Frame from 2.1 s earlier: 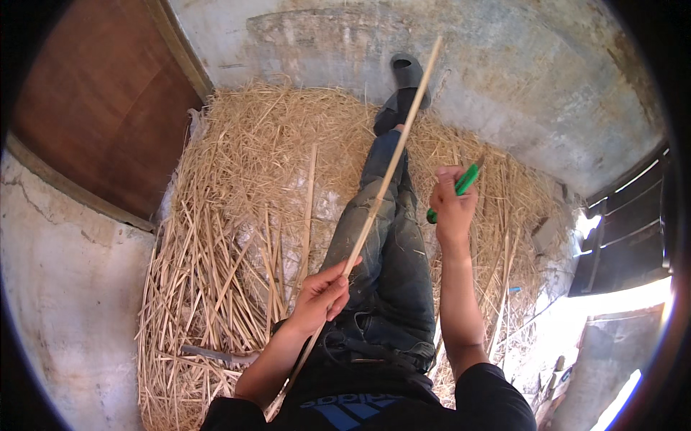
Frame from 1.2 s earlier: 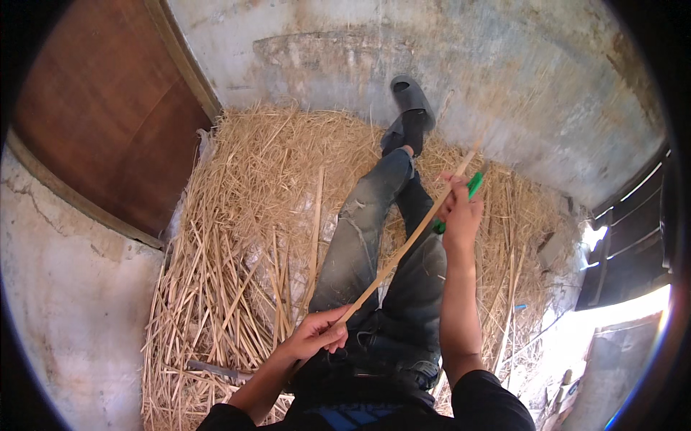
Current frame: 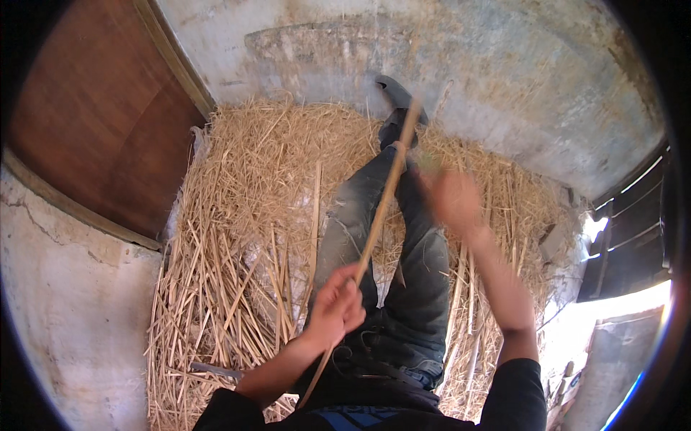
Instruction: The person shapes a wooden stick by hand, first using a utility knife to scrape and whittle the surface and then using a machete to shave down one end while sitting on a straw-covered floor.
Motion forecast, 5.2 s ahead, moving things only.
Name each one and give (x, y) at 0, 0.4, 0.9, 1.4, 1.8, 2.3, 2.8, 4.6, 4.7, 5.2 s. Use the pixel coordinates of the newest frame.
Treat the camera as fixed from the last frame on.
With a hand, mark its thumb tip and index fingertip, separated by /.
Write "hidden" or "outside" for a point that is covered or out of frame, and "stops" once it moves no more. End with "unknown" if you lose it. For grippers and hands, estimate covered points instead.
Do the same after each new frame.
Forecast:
long thin wooden stick: (370, 242) (375, 225) (367, 203) (376, 202) (404, 224) (408, 226) (386, 209) (414, 224) (412, 217) (401, 209)
green utility knife: (432, 170) (418, 183) (397, 251) (404, 192) (458, 144) (468, 130) (497, 111) (474, 124) (471, 122) (427, 151)
left hand: (351, 286)/(364, 269) (351, 280)/(362, 254) (341, 268)/(352, 240) (348, 276)/(357, 248) (360, 298)/(370, 273) (364, 303)/(375, 279) (345, 301)/(355, 278) (367, 303)/(381, 281) (359, 309)/(376, 288) (350, 307)/(370, 289)
right hand: (434, 184)/(445, 176) (417, 190)/(428, 195) (383, 267)/(402, 250) (389, 213)/(411, 207) (436, 153)/(452, 162) (455, 122)/(464, 133) (491, 111)/(483, 132) (441, 125)/(448, 147) (457, 116)/(462, 136) (440, 149)/(448, 162)

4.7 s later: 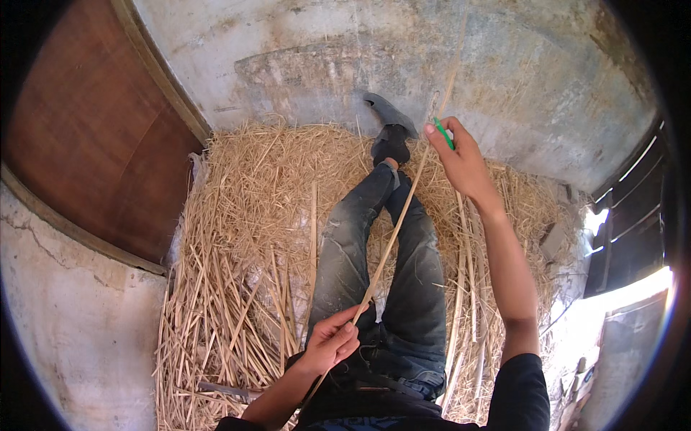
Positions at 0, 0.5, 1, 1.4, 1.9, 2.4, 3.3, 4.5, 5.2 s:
long thin wooden stick: (395, 233) (384, 225) (385, 229) (383, 222) (368, 217) (359, 220) (360, 221) (370, 233) (371, 230)
green utility knife: (444, 134) (403, 168) (403, 181) (400, 193) (410, 185) (374, 234) (374, 241) (374, 277) (381, 237)
left hand: (350, 324)/(366, 303) (341, 323)/(360, 304) (343, 325)/(359, 305) (343, 322)/(359, 302) (339, 313)/(349, 291) (340, 304)/(347, 283) (335, 314)/(348, 292) (349, 314)/(350, 291) (349, 322)/(344, 298)
right hand: (429, 130)/(438, 148) (415, 164)/(426, 175) (407, 187)/(419, 200) (406, 195)/(415, 211) (388, 201)/(403, 203) (372, 240)/(380, 235) (369, 252)/(386, 246) (371, 285)/(388, 276) (376, 253)/(394, 250)

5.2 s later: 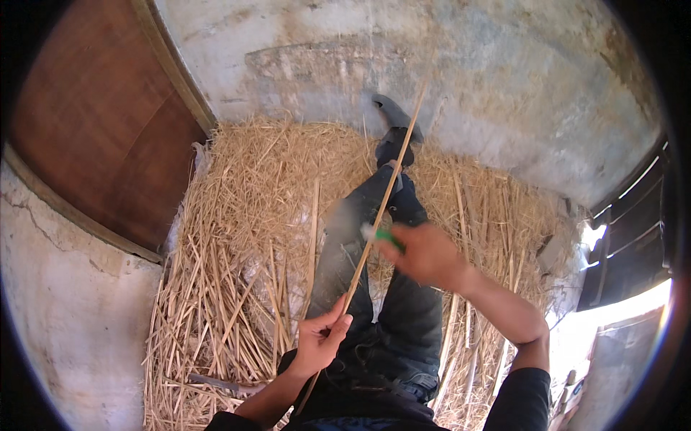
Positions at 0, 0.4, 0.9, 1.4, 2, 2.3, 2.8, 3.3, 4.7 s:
long thin wooden stick: (375, 228) (376, 230) (400, 239) (392, 228) (400, 228) (409, 231) (404, 227) (372, 232) (370, 233)
green utility knife: (384, 236) (380, 265) (459, 169) (402, 229) (451, 177) (474, 152) (455, 179) (365, 282) (382, 250)
left hand: (348, 320)/(344, 296) (348, 327)/(344, 302) (350, 343)/(349, 319) (356, 325)/(354, 297) (338, 340)/(346, 314) (330, 347)/(350, 331) (337, 324)/(359, 316) (329, 307)/(351, 289) (329, 313)/(344, 293)
right hand: (379, 252)/(396, 250) (385, 257)/(400, 255) (452, 162)/(440, 180) (379, 242)/(379, 243) (425, 173)/(421, 191) (455, 142)/(456, 164) (421, 181)/(425, 191) (356, 294)/(374, 283) (375, 261)/(397, 253)

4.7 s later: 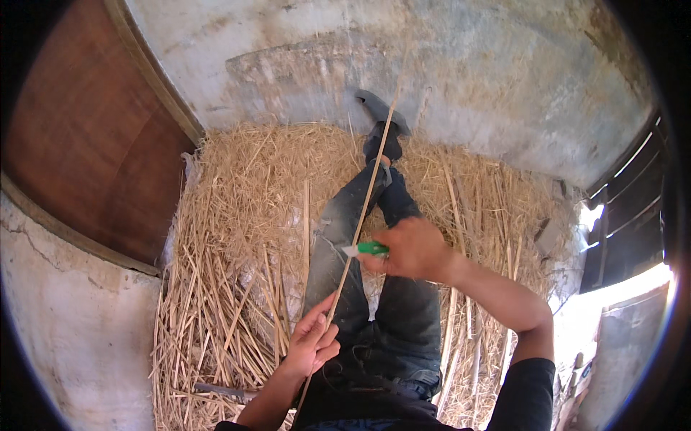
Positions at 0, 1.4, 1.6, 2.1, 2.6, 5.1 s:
long thin wooden stick: (357, 232) (363, 221) (357, 217) (363, 241) (348, 214) (326, 234)
green utility knife: (370, 248) (368, 255) (366, 265) (369, 249) (372, 231) hidden
left hand: (321, 315)/(336, 294) (328, 308)/(340, 281) (328, 305)/(337, 280) (335, 320)/(342, 293) (325, 309)/(329, 280) (316, 296)/(322, 264)
right hand: (364, 260)/(387, 250) (357, 270)/(374, 262) (357, 277)/(383, 270) (411, 174)/(423, 179) (369, 234)/(385, 238) unknown

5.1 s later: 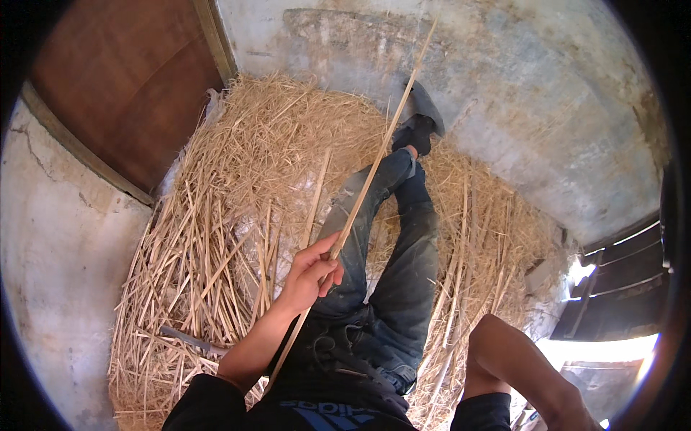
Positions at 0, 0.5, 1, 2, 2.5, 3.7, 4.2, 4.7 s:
long thin wooden stick: (358, 205) (341, 201) (338, 202) (361, 211) (360, 281) (384, 299) (393, 291) (398, 275)
left hand: (331, 265)/(344, 233) (319, 245)/(327, 214) (314, 249)/(322, 227) (329, 260)/(337, 259) (343, 302)/(343, 298) (331, 314)/(340, 295) (231, 338)/(206, 333) (217, 340)/(211, 342)

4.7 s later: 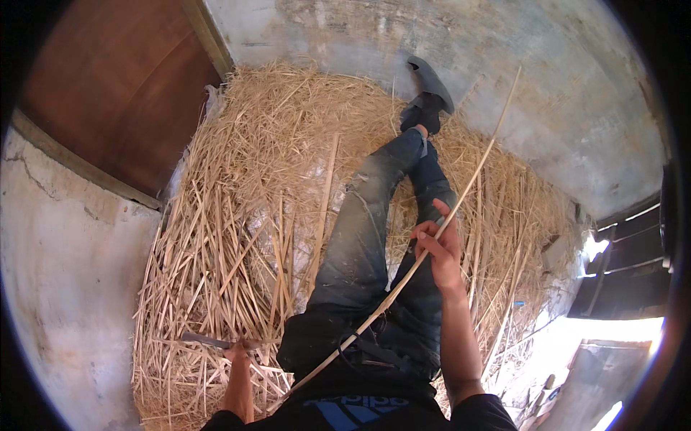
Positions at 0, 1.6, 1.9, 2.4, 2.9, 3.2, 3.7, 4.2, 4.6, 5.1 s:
long thin wooden stick: (419, 262) (345, 301) (410, 168) (354, 191) (355, 204) (362, 212) (360, 228) (362, 226) (362, 225) (359, 244)
machete with wooden handle: (220, 344) (431, 193) (426, 189) (446, 218) (377, 222) (379, 199) (396, 184) (381, 203) (375, 193) (397, 182)
left hand: (239, 338)/(233, 341) (384, 255)/(387, 230) (364, 243)/(385, 236) (328, 246)/(332, 233) (296, 261)/(299, 245) (358, 224)/(353, 205) (340, 247)/(341, 253) (337, 246)/(339, 256) (337, 248)/(340, 258) (326, 274)/(330, 282)
right hand: (423, 233)/(435, 204) (369, 266)/(385, 222) (372, 282)/(394, 232) (428, 283)/(431, 252) (391, 280)/(398, 266) (387, 251)/(395, 246) (396, 235)/(406, 234) (398, 238)/(414, 236) (389, 243)/(408, 241) (415, 222)/(430, 227)

